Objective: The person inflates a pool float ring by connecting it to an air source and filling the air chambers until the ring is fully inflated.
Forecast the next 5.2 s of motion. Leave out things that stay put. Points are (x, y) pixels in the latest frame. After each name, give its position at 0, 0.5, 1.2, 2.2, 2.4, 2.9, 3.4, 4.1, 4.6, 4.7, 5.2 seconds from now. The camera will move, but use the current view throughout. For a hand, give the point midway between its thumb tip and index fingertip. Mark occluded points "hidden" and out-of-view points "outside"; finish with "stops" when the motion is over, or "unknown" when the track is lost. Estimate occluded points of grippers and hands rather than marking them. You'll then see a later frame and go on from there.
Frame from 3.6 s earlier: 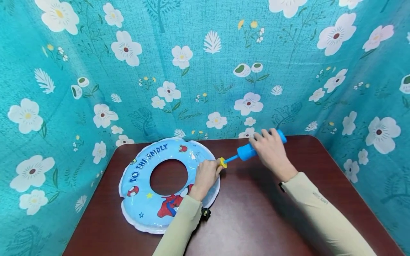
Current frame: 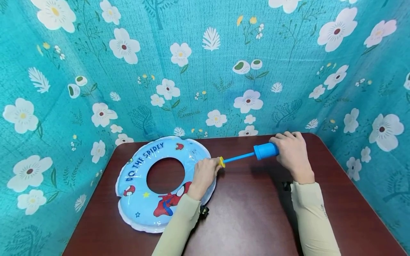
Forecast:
blue hand air pump with yellow nozzle: (262, 151) (255, 152) (233, 160) (259, 152) (261, 151) (254, 153) (233, 160) (254, 154) (259, 153) (259, 152) (240, 157)
right hand: (278, 148) (268, 148) (245, 155) (274, 148) (277, 148) (268, 148) (246, 155) (269, 151) (275, 151) (273, 151) (253, 152)

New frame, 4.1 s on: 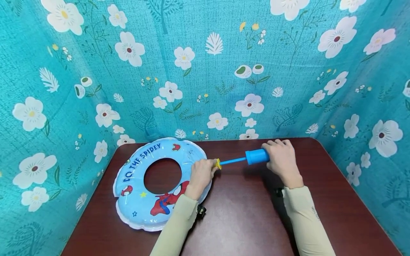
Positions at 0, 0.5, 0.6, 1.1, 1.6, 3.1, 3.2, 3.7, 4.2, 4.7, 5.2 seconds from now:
blue hand air pump with yellow nozzle: (255, 156) (260, 156) (259, 155) (240, 159) (234, 162) (233, 164) (234, 163) (260, 156) (257, 156) (234, 162) (245, 160)
right hand: (269, 154) (275, 155) (273, 154) (254, 155) (248, 158) (247, 160) (249, 160) (276, 154) (271, 153) (247, 157) (258, 157)

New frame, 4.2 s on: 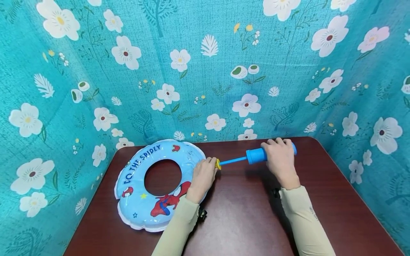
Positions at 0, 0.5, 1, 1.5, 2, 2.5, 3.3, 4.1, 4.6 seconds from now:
blue hand air pump with yellow nozzle: (255, 156) (232, 163) (243, 160) (257, 155) (235, 163) (232, 164) (251, 156) (232, 163) (258, 155)
right hand: (269, 152) (245, 157) (256, 157) (269, 153) (247, 158) (243, 163) (265, 152) (243, 161) (272, 155)

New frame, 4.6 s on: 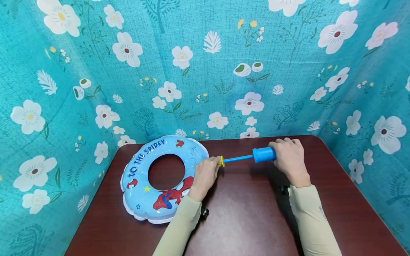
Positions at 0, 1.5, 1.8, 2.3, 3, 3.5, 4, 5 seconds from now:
blue hand air pump with yellow nozzle: (261, 154) (253, 158) (264, 154) (244, 159) (253, 155) (253, 155) (233, 163) (256, 154)
right hand: (275, 155) (266, 157) (279, 154) (257, 155) (267, 153) (265, 152) (244, 159) (270, 151)

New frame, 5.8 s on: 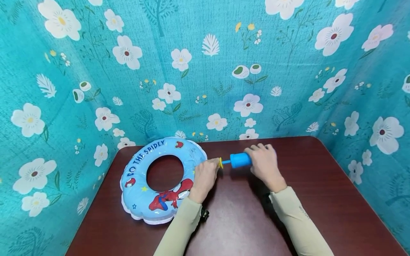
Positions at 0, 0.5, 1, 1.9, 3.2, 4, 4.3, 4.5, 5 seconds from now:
blue hand air pump with yellow nozzle: (240, 160) (263, 152) (248, 156) (253, 154) (233, 162) (261, 154) (248, 157) (237, 160) (248, 156)
right hand: (253, 158) (279, 150) (261, 151) (266, 151) (246, 158) (275, 151) (260, 155) (250, 156) (263, 152)

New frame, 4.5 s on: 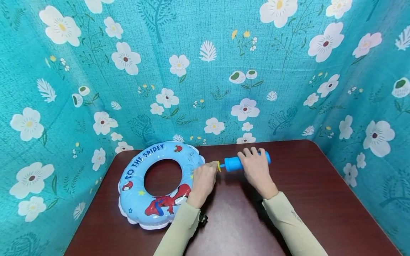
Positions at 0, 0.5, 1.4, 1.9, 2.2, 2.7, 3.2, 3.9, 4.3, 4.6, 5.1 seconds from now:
blue hand air pump with yellow nozzle: (234, 164) (245, 159) (230, 164) (251, 157) (254, 156) (232, 164) (240, 161) (243, 159) (230, 165) (238, 162) (258, 155)
right hand: (247, 160) (259, 156) (242, 160) (265, 153) (268, 153) (245, 159) (254, 157) (257, 154) (243, 160) (252, 158) (273, 151)

